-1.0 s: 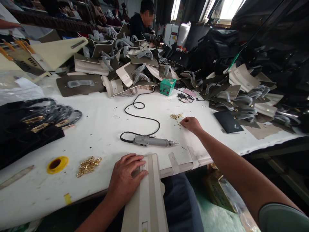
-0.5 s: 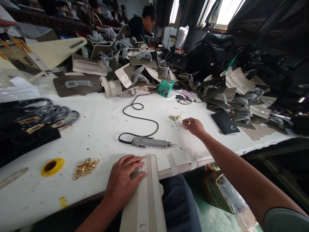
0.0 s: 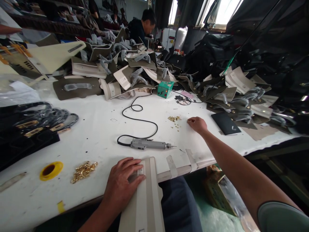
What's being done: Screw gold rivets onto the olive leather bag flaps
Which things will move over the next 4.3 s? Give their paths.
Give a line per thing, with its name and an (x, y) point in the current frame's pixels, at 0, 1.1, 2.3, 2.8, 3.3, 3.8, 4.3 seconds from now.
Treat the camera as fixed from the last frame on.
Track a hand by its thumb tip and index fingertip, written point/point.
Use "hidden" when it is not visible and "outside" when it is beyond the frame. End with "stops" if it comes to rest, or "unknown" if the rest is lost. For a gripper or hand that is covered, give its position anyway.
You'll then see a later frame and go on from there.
olive leather bag flap with wrapped handle: (142, 203) (142, 206) (143, 214) (147, 219) stops
small gold screw: hidden hidden (180, 127) (137, 178) (134, 177) stops
right hand: (188, 122)/(188, 122) (181, 127)/(181, 128) (183, 126)/(182, 126) (143, 174)/(145, 177) (143, 173)/(143, 175) (142, 174)/(146, 175) (142, 173)/(146, 173)

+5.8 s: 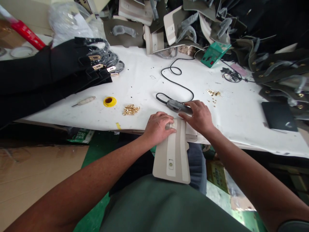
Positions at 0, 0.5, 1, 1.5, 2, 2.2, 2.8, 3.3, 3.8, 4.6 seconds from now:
olive leather bag flap with wrapped handle: (171, 151) (172, 152) (172, 153) (172, 153) (171, 153) (172, 154) (172, 154) (172, 150) (172, 151) (165, 154)
grey corded electric screwdriver: (183, 108) (223, 91) (209, 99) (206, 99) (202, 102) (200, 103) (194, 103) (203, 79) (201, 112) (201, 112)
left hand: (175, 131)/(174, 124) (175, 131)/(174, 124) (175, 130)/(174, 124) (175, 130)/(174, 124) (175, 130)/(174, 123) (175, 129)/(176, 121) (174, 129)/(174, 124) (174, 130)/(174, 125) (174, 130)/(170, 128) (163, 135)/(169, 133)
right hand: (182, 113)/(185, 105) (210, 94)/(203, 92) (183, 101)/(184, 111) (181, 103)/(184, 113) (178, 107)/(181, 114) (174, 108)/(179, 115) (171, 112)/(173, 115) (178, 95)/(183, 98) (186, 127)/(189, 125) (172, 144)/(175, 141)

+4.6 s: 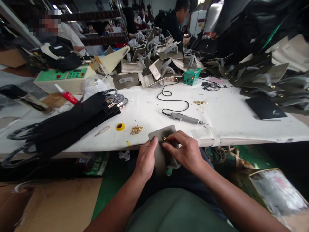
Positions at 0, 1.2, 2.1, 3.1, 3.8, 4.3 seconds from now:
olive leather bag flap with wrapped handle: (163, 151) (165, 157) (174, 138) (167, 137) (177, 134) (243, 112)
left hand: (157, 137)/(163, 137) (160, 131)/(165, 134) (172, 138)/(172, 132) (172, 137)/(168, 145) (177, 132)/(177, 136) (172, 127)/(170, 134)
right hand: (166, 143)/(168, 141) (170, 143)/(164, 138) (186, 126)/(186, 123) (177, 148)/(171, 145) (193, 140)/(188, 138) (261, 97)/(254, 102)

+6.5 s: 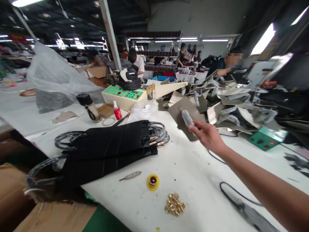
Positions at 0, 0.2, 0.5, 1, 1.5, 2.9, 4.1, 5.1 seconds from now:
olive leather bag flap with wrapped handle: (187, 119) (209, 213) outside outside outside outside hidden outside
gold ring rivet fitting: hidden hidden hidden (185, 209) outside outside hidden hidden
right hand: (190, 127)/(188, 128) outside unknown

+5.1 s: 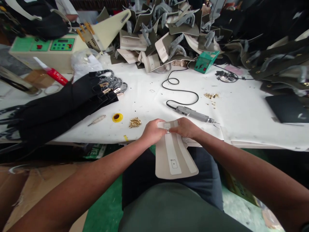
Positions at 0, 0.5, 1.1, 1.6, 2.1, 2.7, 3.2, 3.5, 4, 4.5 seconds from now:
olive leather bag flap with wrapped handle: (174, 151) (168, 152) (166, 150) (168, 145) (168, 146) (167, 147) (167, 145) (168, 143) (167, 144) (167, 147)
right hand: (171, 130)/(174, 132) (169, 130)/(172, 130) (196, 111)/(195, 114) (227, 100)/(226, 97) (227, 97)/(226, 98) (215, 106)/(214, 109) (215, 106)/(213, 108) (233, 101)/(231, 101) (231, 101)/(229, 101) (231, 102)/(231, 102)

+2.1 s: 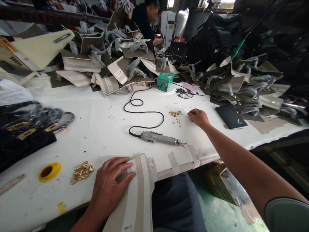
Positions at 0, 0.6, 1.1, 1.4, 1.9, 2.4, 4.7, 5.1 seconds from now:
olive leather bag flap with wrapped handle: (134, 198) (133, 202) (134, 197) (134, 194) (133, 196) (133, 201) (137, 203) (139, 202)
left hand: (131, 172)/(132, 165) (131, 172)/(132, 166) (132, 172)/(132, 165) (132, 171)/(132, 164) (132, 171)/(132, 165) (132, 171)/(132, 165) (134, 178)/(132, 171) (134, 178)/(132, 171)
right hand: (189, 115)/(189, 115) (181, 126)/(181, 128) (180, 126)/(180, 127) (194, 118)/(193, 118) (193, 117)/(192, 117) (193, 118)/(193, 118) (176, 128)/(177, 129) (168, 135)/(170, 136)

